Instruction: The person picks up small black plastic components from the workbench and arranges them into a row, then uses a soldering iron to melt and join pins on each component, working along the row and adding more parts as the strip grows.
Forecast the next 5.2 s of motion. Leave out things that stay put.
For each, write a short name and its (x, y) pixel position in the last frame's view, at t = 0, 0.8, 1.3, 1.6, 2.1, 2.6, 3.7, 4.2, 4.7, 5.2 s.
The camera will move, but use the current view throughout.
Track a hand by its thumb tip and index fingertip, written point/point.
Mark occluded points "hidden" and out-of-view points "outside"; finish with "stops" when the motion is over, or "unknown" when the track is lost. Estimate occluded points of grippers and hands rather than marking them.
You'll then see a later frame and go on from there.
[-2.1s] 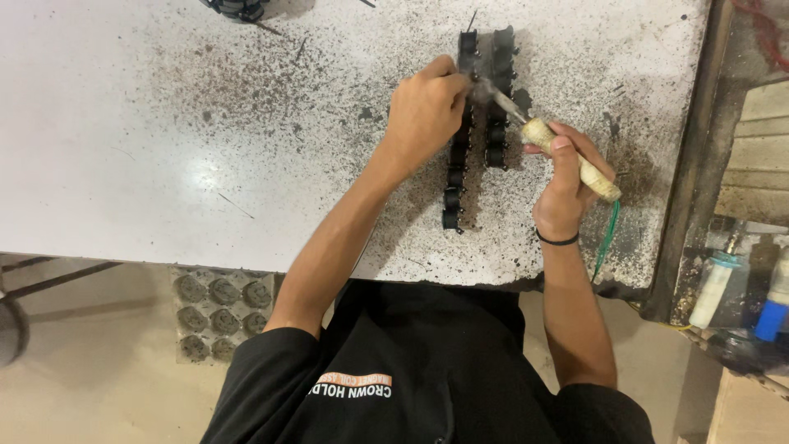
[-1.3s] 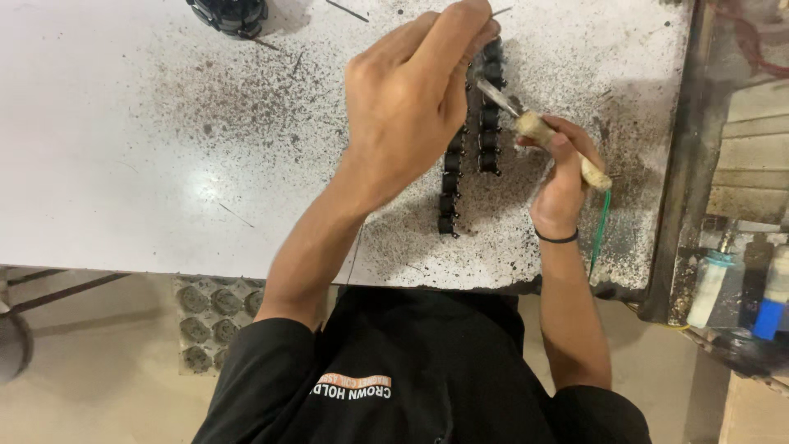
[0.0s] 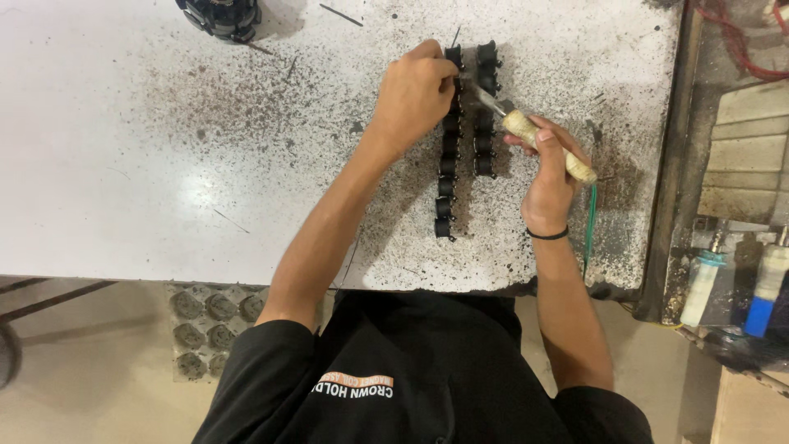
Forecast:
soldering iron with cream handle and green cord: (525, 128) (541, 125) (527, 98) (525, 102) (526, 101) (529, 99) (523, 99) (575, 92) (554, 101) (554, 100)
thin solder wire: (462, 75) (462, 70) (460, 62) (459, 57) (463, 52) (461, 55) (460, 57) (356, 213) (486, 56) (488, 57)
right hand: (546, 131)/(536, 117) (561, 130)/(552, 115) (547, 104)/(541, 93) (546, 105)/(538, 96) (551, 103)/(541, 94) (551, 103)/(541, 93) (547, 104)/(542, 94) (608, 98)/(590, 83) (573, 104)/(568, 94) (577, 101)/(567, 93)

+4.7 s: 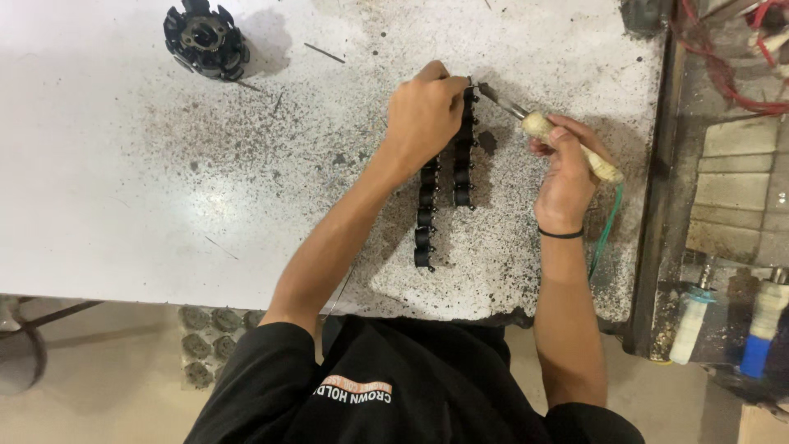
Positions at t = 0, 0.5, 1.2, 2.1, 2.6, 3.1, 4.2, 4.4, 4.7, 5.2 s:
soldering iron with cream handle and green cord: (541, 128) (542, 127) (546, 126) (549, 128) (546, 128) (552, 141) (553, 149) (554, 147) (550, 147) (571, 152)
thin solder wire: (473, 85) (475, 86) (482, 84) (477, 87) (477, 86) (477, 94) (477, 105) (477, 105) (477, 105) (477, 96)
left hand: (455, 95)/(461, 90) (463, 87)/(467, 84) (463, 88)/(465, 86) (465, 91)/(467, 89) (466, 86)/(466, 86) (457, 98)/(463, 92) (464, 112)/(469, 109) (464, 109)/(468, 107) (465, 107)/(469, 104) (464, 106)/(465, 99)
right hand: (561, 132)/(555, 122) (564, 129)/(554, 121) (569, 128)/(560, 120) (568, 129)/(561, 120) (567, 129)/(559, 121) (578, 142)/(569, 135) (573, 147)/(564, 143) (573, 147)/(564, 141) (573, 146)/(564, 139) (590, 154)/(581, 147)

